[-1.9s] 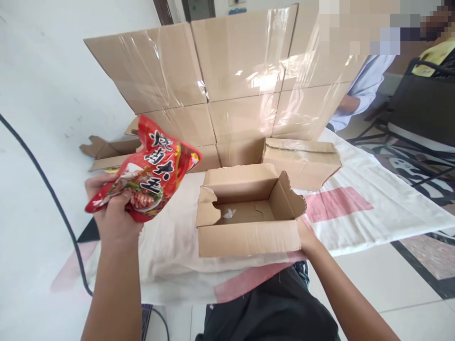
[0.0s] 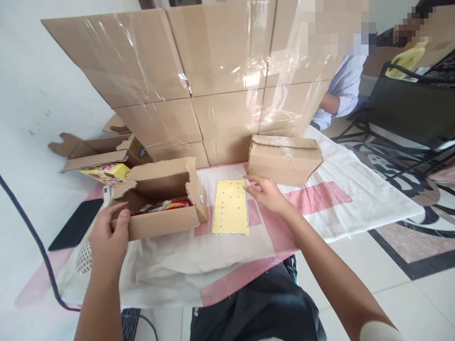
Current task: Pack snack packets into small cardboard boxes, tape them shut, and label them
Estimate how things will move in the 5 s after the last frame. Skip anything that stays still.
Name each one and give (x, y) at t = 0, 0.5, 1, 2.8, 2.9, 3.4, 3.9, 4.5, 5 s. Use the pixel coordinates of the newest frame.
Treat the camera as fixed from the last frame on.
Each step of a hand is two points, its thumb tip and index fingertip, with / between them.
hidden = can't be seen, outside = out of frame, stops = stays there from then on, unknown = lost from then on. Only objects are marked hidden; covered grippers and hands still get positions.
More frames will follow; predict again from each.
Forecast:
cardboard box with notched flaps: (162, 201) (185, 197) (193, 193) hidden (200, 190) (204, 188) (207, 186) (212, 190) (214, 181)
taped small cardboard box: (284, 159) (284, 159) (284, 159) (272, 163) (271, 162) (312, 180) (341, 132) (313, 120) (313, 120)
left hand: (125, 210)/(128, 203) (165, 233)/(140, 206) unknown
right hand: (242, 188)/(237, 178) (219, 184)/(212, 171) (224, 171)/(224, 153) (296, 184)/(312, 157) (295, 181)/(314, 152) (343, 199)/(391, 168) (334, 157)/(382, 137) (321, 202)/(320, 187) (305, 161)/(307, 144)

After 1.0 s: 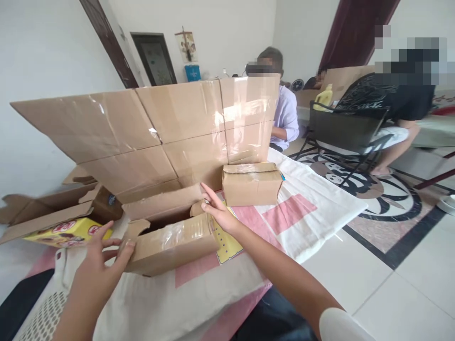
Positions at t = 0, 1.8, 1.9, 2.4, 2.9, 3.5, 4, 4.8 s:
cardboard box with notched flaps: (169, 235) hidden (178, 228) (181, 226) (184, 224) (189, 227) (190, 217) (190, 217)
taped small cardboard box: (252, 184) (245, 187) (244, 186) (279, 197) (293, 152) (271, 145) stops
tape dispenser with yellow roll: hidden (269, 172) (269, 172) (269, 172) (269, 172) (269, 172) (265, 174) (262, 188)
right hand: (198, 206)/(197, 187) (267, 203)/(275, 176) (266, 200)/(275, 172) (303, 209)/(328, 178) (293, 173)/(319, 153) (293, 214)/(290, 200) (271, 181)/(269, 166) (263, 177)/(267, 167)

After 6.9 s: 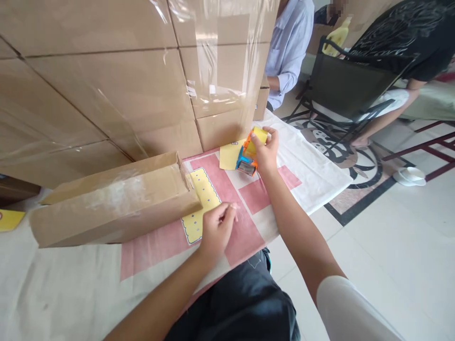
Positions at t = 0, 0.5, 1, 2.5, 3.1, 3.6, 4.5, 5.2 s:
tape dispenser with yellow roll: (252, 151) (244, 153) (238, 158) (239, 157) (239, 158) (239, 158) (236, 159) (235, 161)
left hand: (237, 208)/(240, 221) (234, 208)/(240, 202) (240, 220)/(240, 222) (233, 220)/(215, 229) (228, 219)/(212, 233) (243, 226)/(232, 240) (246, 229)/(234, 235) (249, 180)/(246, 191)
right hand: (253, 133)/(264, 130) (244, 140)/(252, 131) (235, 144)/(241, 134) (235, 148)/(238, 137) (235, 150)/(238, 138) (235, 149)/(238, 137) (233, 148)/(238, 137) (248, 139)/(241, 132)

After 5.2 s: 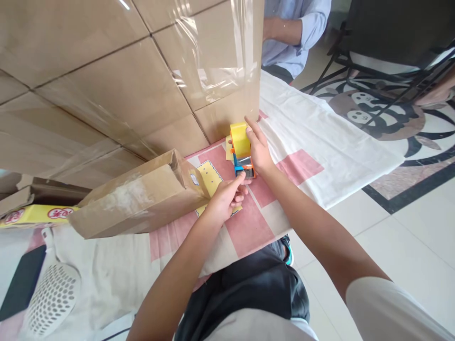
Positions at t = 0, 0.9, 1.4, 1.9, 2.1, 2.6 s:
tape dispenser with yellow roll: (242, 150) (240, 158) (241, 157) (240, 161) stops
left hand: (252, 171)/(252, 183) (243, 179)/(247, 191) (244, 181)/(249, 194) (238, 182)/(243, 194) (241, 182)/(244, 195) (245, 185)/(249, 196)
right hand: (249, 125)/(242, 117) (253, 133)/(245, 130) (247, 128)/(247, 122) (247, 145)/(245, 142) (241, 147)/(241, 146) (236, 149)/(240, 151)

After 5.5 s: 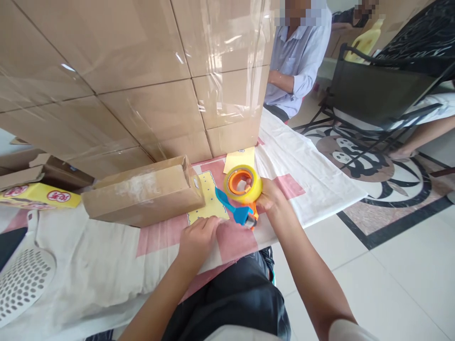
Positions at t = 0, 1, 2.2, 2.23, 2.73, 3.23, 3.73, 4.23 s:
cardboard box with notched flaps: (144, 193) (144, 193) (144, 193) (144, 193) (144, 193) (148, 186) (151, 182) (137, 187)
tape dispenser with yellow roll: (241, 193) (232, 161) stops
left hand: (207, 218)/(208, 224) (160, 243)/(164, 259) (131, 189)/(131, 210) (131, 188)/(129, 209) (129, 178)/(137, 195) (141, 176)/(138, 184) (156, 196)/(153, 177) (144, 204)/(140, 185)
right hand: (248, 178)/(248, 180) (226, 193)/(227, 184) (143, 160)/(146, 168) (144, 160)/(147, 167) (146, 151)/(150, 159) (158, 156)/(162, 165) (157, 159)/(175, 141) (153, 168)/(171, 146)

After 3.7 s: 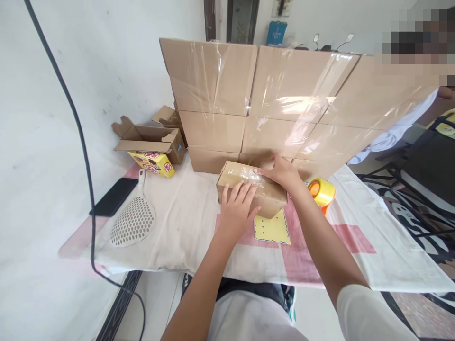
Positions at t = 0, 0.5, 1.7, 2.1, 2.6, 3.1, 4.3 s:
cardboard box with notched flaps: (252, 189) (246, 190) (220, 192) stops
tape dispenser with yellow roll: (321, 195) (321, 195) (321, 195) (328, 201) (360, 210) stops
plain yellow label sheet: (301, 191) (301, 191) (301, 191) (301, 191) (301, 191) (306, 199) (306, 205)
left hand: (258, 202)/(257, 186) (248, 205)/(249, 190) (187, 216)/(189, 224) (189, 213)/(192, 216) (191, 217)/(193, 219) stops
right hand: (255, 171)/(270, 161) (260, 180)/(268, 164) (266, 198)/(270, 193) (307, 200)/(309, 196) (319, 204)/(332, 199) (298, 206)/(305, 197) (309, 199)/(303, 197)

